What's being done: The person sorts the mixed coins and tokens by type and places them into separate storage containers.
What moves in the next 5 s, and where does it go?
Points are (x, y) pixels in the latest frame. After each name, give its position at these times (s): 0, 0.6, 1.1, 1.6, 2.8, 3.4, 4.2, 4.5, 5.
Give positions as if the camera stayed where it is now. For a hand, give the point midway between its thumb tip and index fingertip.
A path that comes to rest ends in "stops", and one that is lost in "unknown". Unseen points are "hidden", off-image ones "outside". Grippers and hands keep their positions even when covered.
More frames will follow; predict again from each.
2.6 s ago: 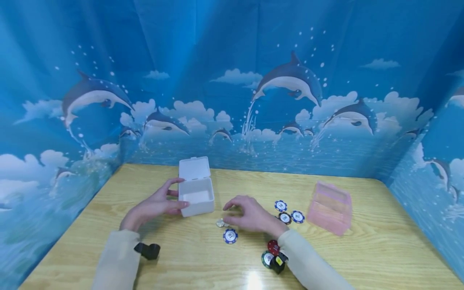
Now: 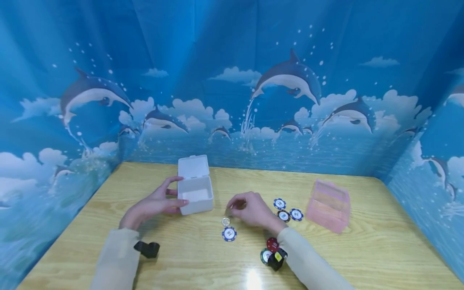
silver coin: (231, 209) (227, 198) (220, 193) (214, 189) (209, 187) hidden hidden hidden hidden
right hand: (227, 212) (226, 198) (219, 191) (214, 187) (209, 185) (211, 189) (219, 198) (223, 205) (229, 210)

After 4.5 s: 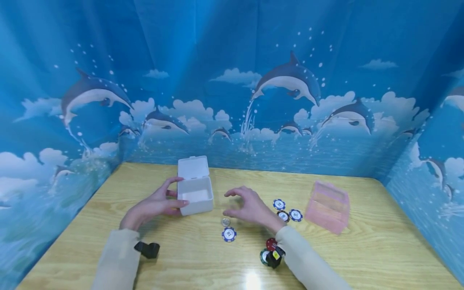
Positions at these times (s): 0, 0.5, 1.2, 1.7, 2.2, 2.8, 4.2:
silver coin: (225, 222) (231, 215) (232, 215) (232, 213) (231, 210) (226, 196) (209, 188)
right hand: (223, 205) (229, 210) (230, 217) (230, 215) (229, 211) (225, 195) (209, 187)

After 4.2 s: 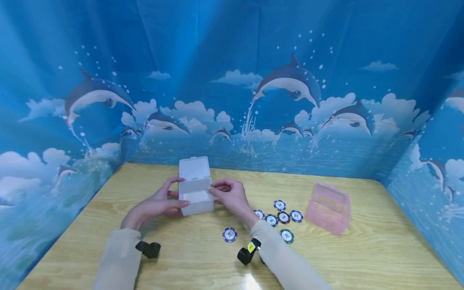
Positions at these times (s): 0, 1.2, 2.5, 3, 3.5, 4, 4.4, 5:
right hand: (210, 188) (211, 194) (274, 193) (298, 193) (321, 193) (339, 197) (350, 201) (346, 207)

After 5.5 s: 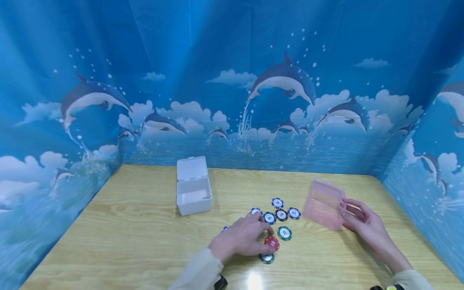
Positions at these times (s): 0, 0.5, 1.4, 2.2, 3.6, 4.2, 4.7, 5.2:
red poker chip: (272, 243) (272, 244) (270, 242) (271, 245) (304, 207) (314, 202) (311, 209) (308, 216)
left hand: (274, 245) (273, 248) (273, 248) (271, 250) (307, 210) (316, 206) (316, 205) (300, 196)

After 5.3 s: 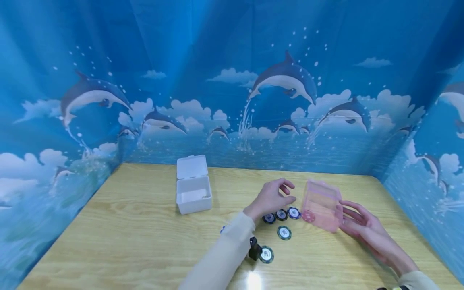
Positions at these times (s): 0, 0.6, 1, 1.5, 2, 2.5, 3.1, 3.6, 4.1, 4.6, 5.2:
blue and white poker chip: (277, 202) (277, 202) (278, 203) (278, 203) (275, 201) (273, 203) (272, 205) (277, 196) (287, 193) (306, 199) (314, 202)
left hand: (295, 194) (280, 196) (280, 201) (279, 203) (277, 203) (277, 204) (275, 206) (279, 199) (289, 196) (308, 202) (317, 204)

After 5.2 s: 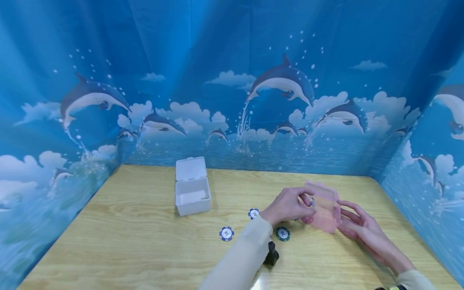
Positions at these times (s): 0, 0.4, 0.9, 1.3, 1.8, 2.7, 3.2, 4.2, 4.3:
blue and white poker chip: (312, 203) (313, 213) stops
blue and white poker chip: (292, 214) (292, 214) (292, 214) (292, 213) (291, 213) (287, 211) (285, 208) (298, 198) (301, 200)
left hand: (315, 205) (305, 200) (295, 206) (295, 214) (294, 216) (288, 214) (287, 211) (301, 202) (303, 203)

